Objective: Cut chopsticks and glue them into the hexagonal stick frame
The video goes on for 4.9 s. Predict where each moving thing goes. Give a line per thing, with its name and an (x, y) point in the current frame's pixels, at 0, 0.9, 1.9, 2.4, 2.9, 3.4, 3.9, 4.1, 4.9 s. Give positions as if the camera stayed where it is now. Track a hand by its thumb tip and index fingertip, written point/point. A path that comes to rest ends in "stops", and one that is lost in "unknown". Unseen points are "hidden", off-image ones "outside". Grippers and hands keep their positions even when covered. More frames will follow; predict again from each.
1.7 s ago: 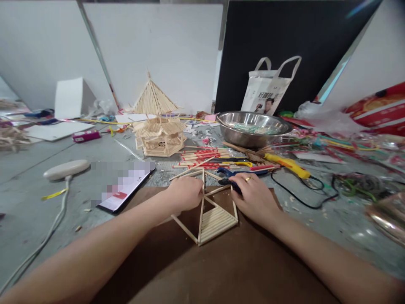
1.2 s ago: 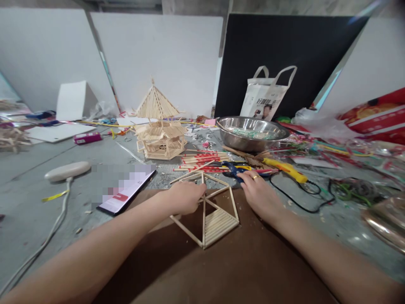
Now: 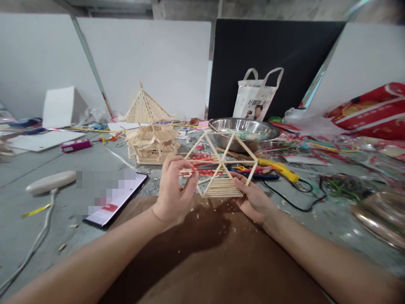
hexagonal stick frame: (221, 164) (219, 171) (220, 171) (220, 170) (220, 171) (219, 172) (217, 172) (217, 173) (210, 170)
left hand: (194, 171)/(191, 166) (213, 189)/(209, 185) (214, 190)/(212, 186) (217, 194)/(218, 195) (217, 194)/(217, 195) (211, 188)/(216, 193) (212, 189)/(213, 192) (213, 189)/(212, 192) (210, 184)/(210, 188)
right hand: (233, 180)/(231, 175) (228, 189)/(227, 182) (228, 187)/(232, 183) (228, 187)/(229, 182) (232, 182)/(227, 182) (227, 188)/(226, 182) (230, 184)/(222, 184) (227, 188)/(223, 185) (227, 188)/(222, 182)

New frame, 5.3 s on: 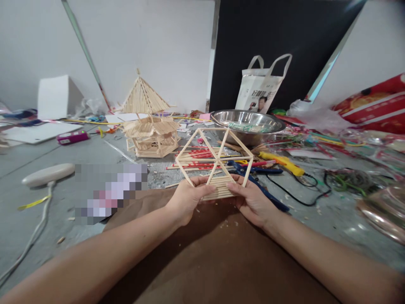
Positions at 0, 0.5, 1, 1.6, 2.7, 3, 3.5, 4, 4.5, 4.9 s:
hexagonal stick frame: (216, 162) (216, 162) (221, 158) (220, 159) (220, 159) (218, 161) (218, 162) (205, 180) (200, 195) (198, 196)
left hand: (218, 187)/(219, 181) (218, 187)/(217, 182) (220, 188)/(221, 182) (216, 185)/(217, 185) (207, 176)/(209, 176) (216, 186)/(213, 181) (217, 187)/(213, 185) (179, 150)/(184, 155) (185, 173)/(186, 171) (180, 175)/(181, 175)
right hand: (228, 184)/(226, 177) (227, 185)/(226, 178) (232, 180)/(233, 173) (229, 183)/(231, 175) (232, 180)/(232, 173) (230, 182)/(232, 175) (229, 183)/(231, 176) (225, 194)/(223, 185) (232, 179)/(233, 184) (245, 181)/(253, 179)

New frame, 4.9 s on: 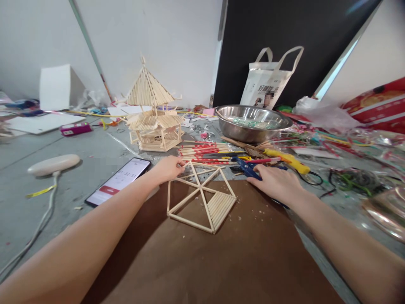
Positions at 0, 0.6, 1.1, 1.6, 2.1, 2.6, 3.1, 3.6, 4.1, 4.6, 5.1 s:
yellow hot glue gun: (289, 160) (281, 155) (288, 157) (285, 142) (250, 180) (239, 200) (235, 205) (234, 203) (234, 202) (234, 199) (233, 198)
left hand: (184, 169)/(184, 170) (199, 173)/(197, 175) (202, 179)/(201, 178) (201, 179)/(199, 182) (203, 180)/(198, 184) (205, 182)/(198, 187) stops
right hand: (250, 177)/(257, 176) (278, 156)/(285, 158) (295, 164)/(299, 161) (281, 158)/(280, 154) (252, 197)/(250, 193) (248, 216)/(239, 210) (243, 223)/(235, 217) (242, 224)/(235, 217) (241, 222)/(230, 213) (240, 217)/(230, 209) (238, 215)/(230, 207)

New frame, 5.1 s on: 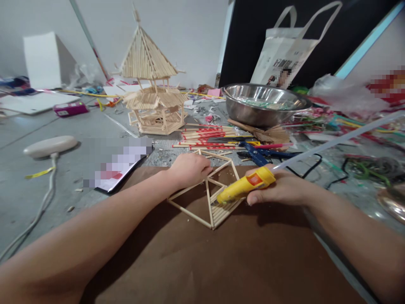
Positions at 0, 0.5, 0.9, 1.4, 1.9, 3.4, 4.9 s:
yellow hot glue gun: (249, 184) (249, 181) (249, 183) (249, 184) (248, 187) (249, 190) (305, 142)
right hand: (248, 202)/(238, 193) (248, 197)/(238, 188) (249, 201)/(239, 192) (250, 201)/(240, 193) (249, 206)/(236, 197) (251, 210)/(241, 202) (307, 139)/(308, 142)

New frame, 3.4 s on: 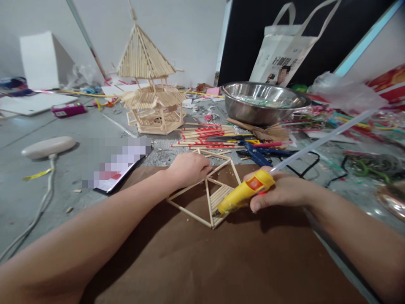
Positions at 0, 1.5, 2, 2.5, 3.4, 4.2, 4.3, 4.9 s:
hexagonal stick frame: (206, 182) (199, 185) (201, 186) (201, 185) (205, 191) stops
yellow hot glue gun: (248, 189) (304, 140) (304, 141) (303, 141) (302, 145) stops
wooden chopstick: hidden hidden hidden hidden (214, 154) (211, 153) (212, 152) (218, 144)
left hand: (211, 167)/(204, 171) (211, 168)/(200, 173) (212, 171)/(201, 175) (206, 158)/(204, 161) (198, 155)/(195, 158) (201, 156)/(200, 158) (201, 155)/(200, 156) (203, 146)/(202, 142)
right hand: (251, 209)/(241, 201) (306, 137)/(307, 140) (305, 140)/(307, 144) (302, 138)/(307, 149) (258, 150)/(255, 151) (226, 146)/(225, 148) (225, 145)/(225, 146) (240, 144)/(235, 142)

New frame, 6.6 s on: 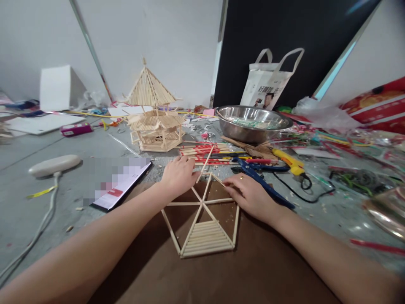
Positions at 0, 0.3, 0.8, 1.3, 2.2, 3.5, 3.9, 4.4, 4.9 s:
wooden chopstick: (204, 165) (212, 164) (221, 163) (242, 192) (233, 204) (235, 206) (236, 206) (236, 205) (243, 196)
left hand: (200, 171)/(193, 170) (208, 181)/(197, 177) (204, 175)/(200, 179) (217, 200)/(206, 204) (209, 215)/(209, 215) (208, 215)/(207, 217) (208, 215)/(206, 218) (209, 214)/(207, 216) (214, 204)/(206, 209)
right hand: (228, 188)/(223, 185) (227, 190)/(222, 188) (227, 187)/(221, 183) (225, 194)/(221, 190) (220, 211)/(221, 211) (217, 213)/(220, 215) (218, 214)/(222, 216) (217, 214)/(221, 214) (221, 205)/(225, 205)

